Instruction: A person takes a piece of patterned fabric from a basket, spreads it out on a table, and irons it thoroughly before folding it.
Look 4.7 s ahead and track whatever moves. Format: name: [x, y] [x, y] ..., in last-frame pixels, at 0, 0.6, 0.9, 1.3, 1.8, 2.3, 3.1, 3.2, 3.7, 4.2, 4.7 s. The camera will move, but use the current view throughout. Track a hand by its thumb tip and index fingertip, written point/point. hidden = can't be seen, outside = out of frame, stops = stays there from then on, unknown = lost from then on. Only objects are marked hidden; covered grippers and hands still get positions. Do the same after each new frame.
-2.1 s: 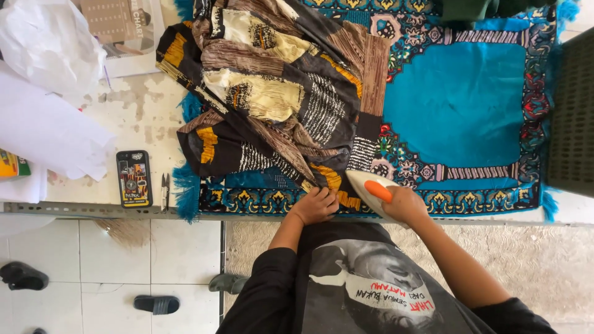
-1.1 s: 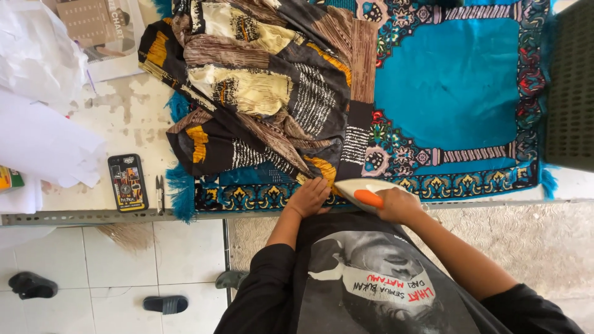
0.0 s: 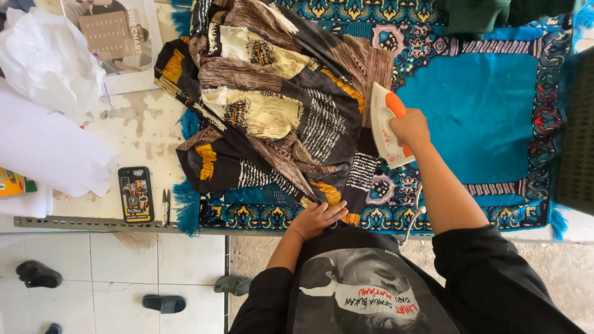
white and orange iron: [392, 127] [395, 101] [391, 115] [395, 84] [371, 177] [367, 178] [361, 205] [364, 198] [389, 110] [389, 113] [373, 211]
left hand: [330, 217]/[348, 209] [328, 216]/[346, 207] [332, 221]/[346, 206] [335, 228]/[343, 204] [333, 229]/[340, 203] [332, 228]/[334, 205] [330, 223]/[332, 206] [330, 222]/[332, 206] [335, 228]/[332, 206] stops
right hand: [396, 125]/[395, 127] [400, 100]/[399, 102] [397, 116]/[395, 120] [401, 83]/[401, 88] [373, 181]/[374, 182] [367, 186]/[369, 185] [362, 208]/[364, 206] [365, 202]/[366, 199] [394, 108]/[393, 106] [392, 112]/[391, 110] [373, 221]/[375, 222]

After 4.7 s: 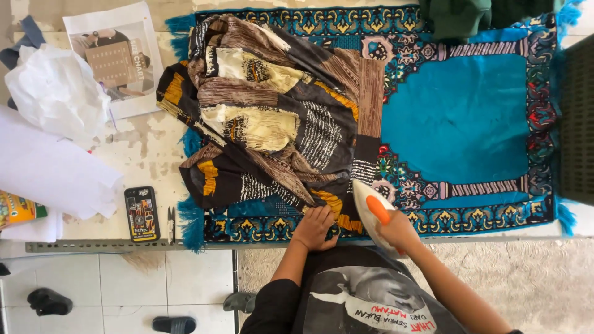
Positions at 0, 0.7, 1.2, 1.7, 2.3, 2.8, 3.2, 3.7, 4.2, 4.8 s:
white and orange iron: [377, 217] [380, 181] [390, 101] [383, 132] [367, 222] [409, 242] [518, 175] [531, 176] [513, 202] [517, 207]
left hand: [339, 237]/[334, 213] [338, 236]/[342, 213] [337, 232]/[346, 211] [338, 234]/[340, 208] [340, 238]/[338, 205] [341, 236]/[340, 207] [346, 228]/[354, 218] [341, 206]/[335, 196] [333, 207]/[328, 192] [358, 234]/[360, 230]
right hand: [378, 227]/[380, 228] [382, 186]/[383, 186] [394, 99]/[393, 99] [386, 135]/[385, 134] [370, 234]/[371, 230] [417, 251]/[412, 245] [489, 188]/[501, 182] [521, 185]/[535, 187] [489, 206]/[497, 207] [389, 202]/[401, 179]

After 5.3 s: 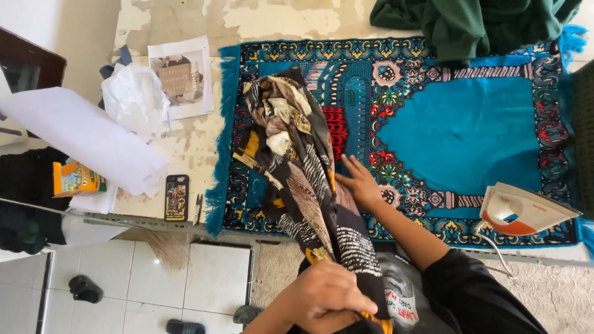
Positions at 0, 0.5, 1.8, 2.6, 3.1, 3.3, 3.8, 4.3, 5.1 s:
brown, black and yellow patterned shirt: [302, 176] [304, 180] [341, 151] [336, 161] [334, 160] [331, 159] [334, 158] stops
left hand: [362, 310]/[376, 307] [310, 100]/[313, 96] [421, 141]/[416, 114] [405, 206]/[408, 191] [388, 204]/[388, 185] [361, 193]/[365, 173] [333, 145]/[336, 125] [391, 128]/[384, 127] [378, 74]/[377, 71]
right hand: [350, 183]/[332, 175] [356, 232]/[354, 241] [408, 205]/[420, 190] [417, 236]/[427, 216] [426, 236]/[432, 219] [411, 230]/[413, 208] [409, 230]/[409, 212] [406, 235]/[409, 213] [408, 232]/[415, 207]

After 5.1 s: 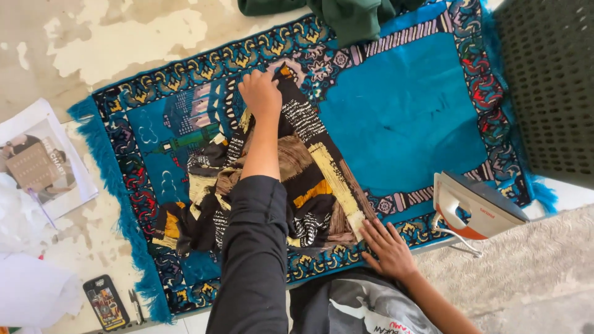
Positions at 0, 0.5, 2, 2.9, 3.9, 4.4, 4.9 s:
white and orange iron: [473, 206] [473, 206] [473, 206] [383, 223] [360, 212] [341, 173] [349, 193]
brown, black and yellow patterned shirt: [274, 176] [268, 180] [261, 180] stops
left hand: [273, 80]/[272, 76] [333, 172]/[326, 150] [369, 271]/[369, 242] [287, 269]/[275, 254] [249, 253]/[221, 248] stops
right hand: [362, 256]/[360, 228] [370, 246]/[382, 222] [441, 242]/[473, 237] [390, 224]/[393, 232] [356, 210]/[366, 210] [333, 167]/[346, 177] [342, 188]/[354, 198]

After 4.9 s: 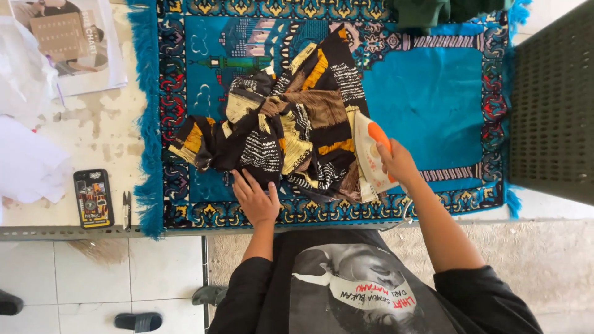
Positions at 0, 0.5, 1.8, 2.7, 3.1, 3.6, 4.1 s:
white and orange iron: [376, 153] [381, 178] [374, 142] [374, 130] [373, 96] [372, 106] [375, 109]
right hand: [375, 145]/[379, 158] [380, 172]/[386, 183] [374, 134]/[378, 144] [374, 115]/[379, 127] [370, 78]/[378, 86] [371, 88]/[378, 97] [373, 90]/[378, 103]

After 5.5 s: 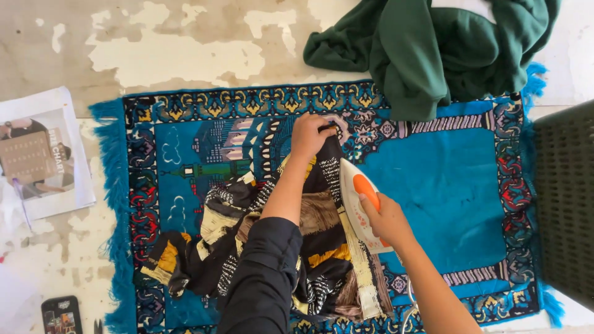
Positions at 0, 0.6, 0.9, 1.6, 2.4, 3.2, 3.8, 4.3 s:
white and orange iron: [366, 204] [363, 197] [357, 174] [335, 156] [345, 187] [353, 173] [395, 317] outside
left hand: [338, 131]/[329, 128] [324, 160]/[320, 137] [319, 157]/[311, 129] [305, 154]/[301, 136] [303, 153]/[301, 144] [304, 154]/[306, 132] [313, 169]/[311, 149] [370, 331]/[377, 299]
right hand: [360, 194]/[367, 214] [356, 187]/[362, 205] [350, 160]/[358, 178] [325, 146]/[338, 163] [333, 177]/[348, 193] [343, 164]/[354, 179] [388, 312]/[403, 333] outside

